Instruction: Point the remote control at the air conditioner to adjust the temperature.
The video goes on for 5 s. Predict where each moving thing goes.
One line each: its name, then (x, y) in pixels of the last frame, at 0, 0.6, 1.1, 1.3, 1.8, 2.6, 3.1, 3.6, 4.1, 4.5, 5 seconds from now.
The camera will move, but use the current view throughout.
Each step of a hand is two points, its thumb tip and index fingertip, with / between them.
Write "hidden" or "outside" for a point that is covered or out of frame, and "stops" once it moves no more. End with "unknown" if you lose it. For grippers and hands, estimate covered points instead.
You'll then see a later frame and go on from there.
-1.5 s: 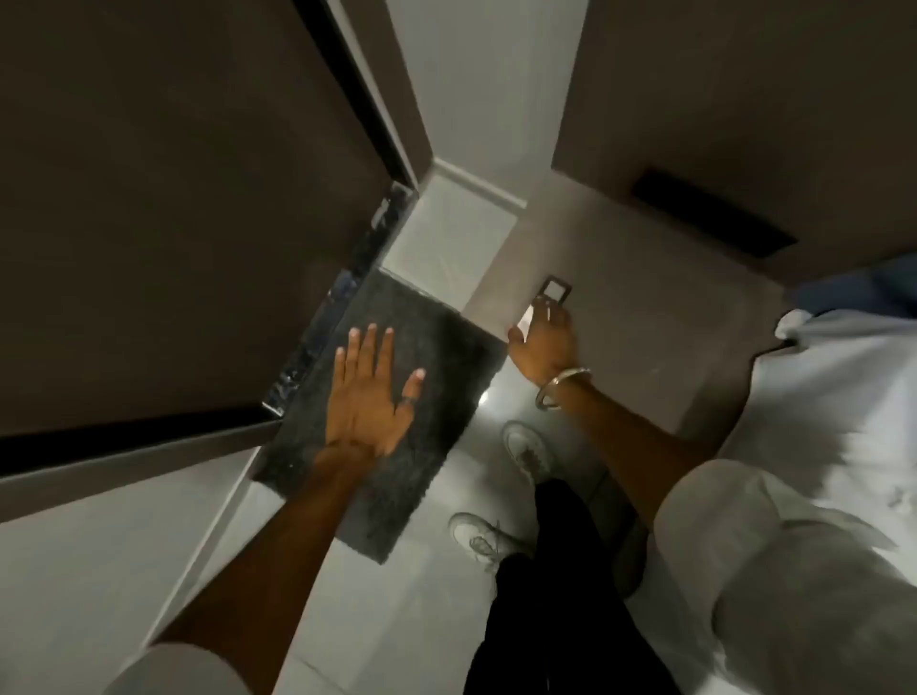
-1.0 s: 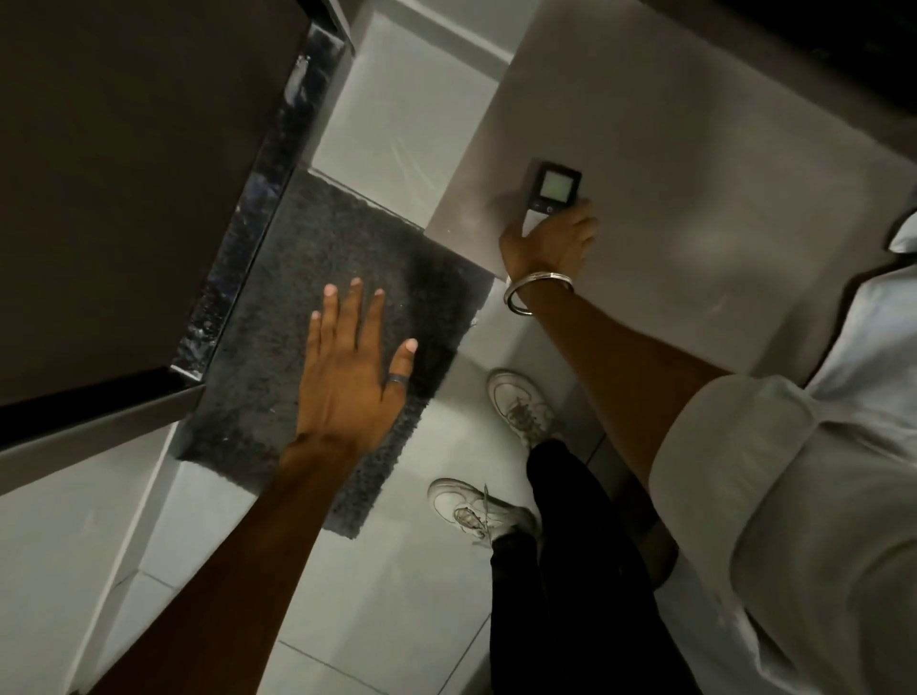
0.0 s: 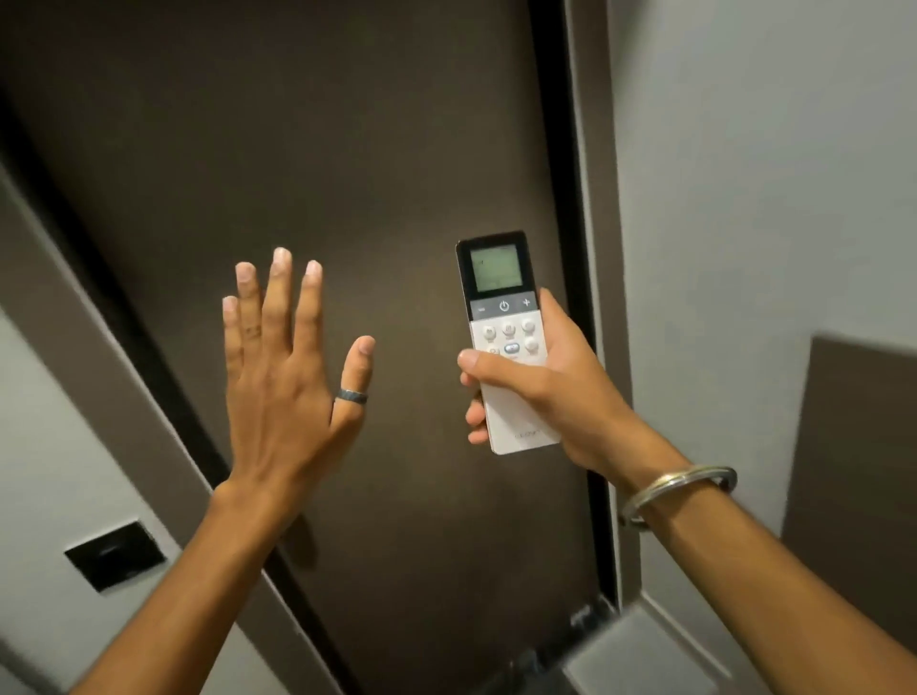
white and black air conditioner remote: (507, 344) (277, 145) (331, 121) (349, 119) (380, 114) (431, 112) (421, 114) (433, 125) (444, 133) (446, 159) (439, 156)
left hand: (353, 332)/(293, 259) (90, 168)/outside (118, 151)/outside (147, 144)/outside (183, 140)/outside (225, 144)/outside (222, 154)/(59, 5) (234, 166)/(87, 32) (249, 172)/(114, 46) (254, 178)/(132, 63) (251, 176)/(126, 55)
right hand: (458, 355)/(480, 314) (247, 108)/(214, 100) (303, 96)/(271, 80) (318, 89)/(291, 78) (349, 78)/(326, 79) (409, 72)/(376, 64) (393, 71)/(359, 57) (408, 89)/(380, 85) (406, 83)/(395, 94) (447, 64)/(396, 125) (440, 61)/(396, 122)

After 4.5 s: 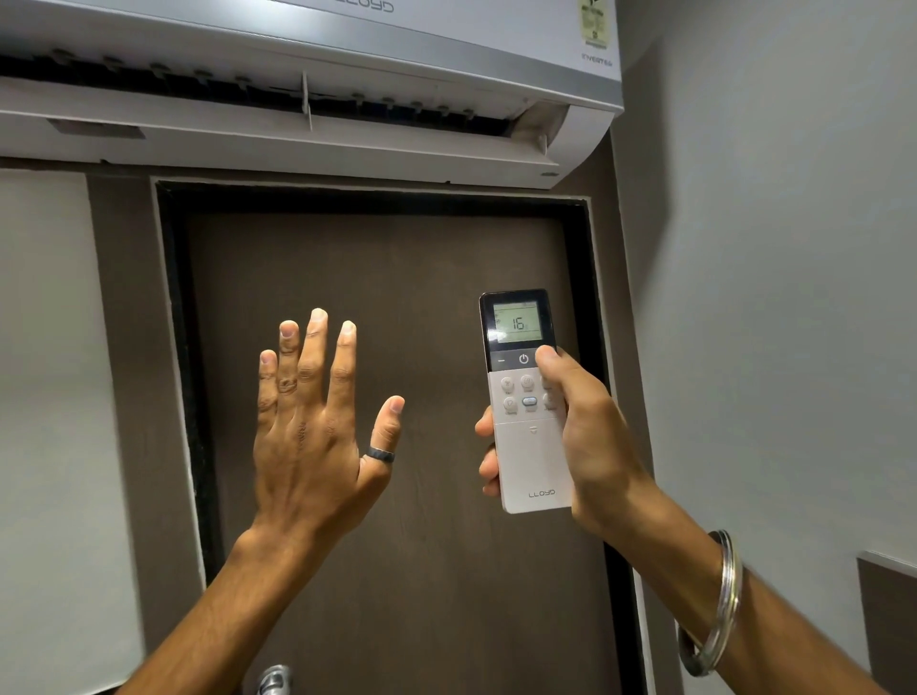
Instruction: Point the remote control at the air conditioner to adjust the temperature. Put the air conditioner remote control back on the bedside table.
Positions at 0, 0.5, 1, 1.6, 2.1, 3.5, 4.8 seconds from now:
white and black air conditioner remote: (529, 401) (524, 399) (527, 405) (538, 400) (542, 395) (585, 470) outside
left hand: (391, 395)/(336, 323) (387, 393)/(335, 319) (391, 392)/(338, 317) (398, 389)/(341, 311) (395, 383)/(335, 302) (470, 470)/(425, 398) outside
right hand: (537, 349)/(496, 375) (532, 347)/(498, 376) (529, 348)/(500, 376) (543, 342)/(514, 369) (551, 337)/(515, 363) (540, 490)/(584, 443) outside

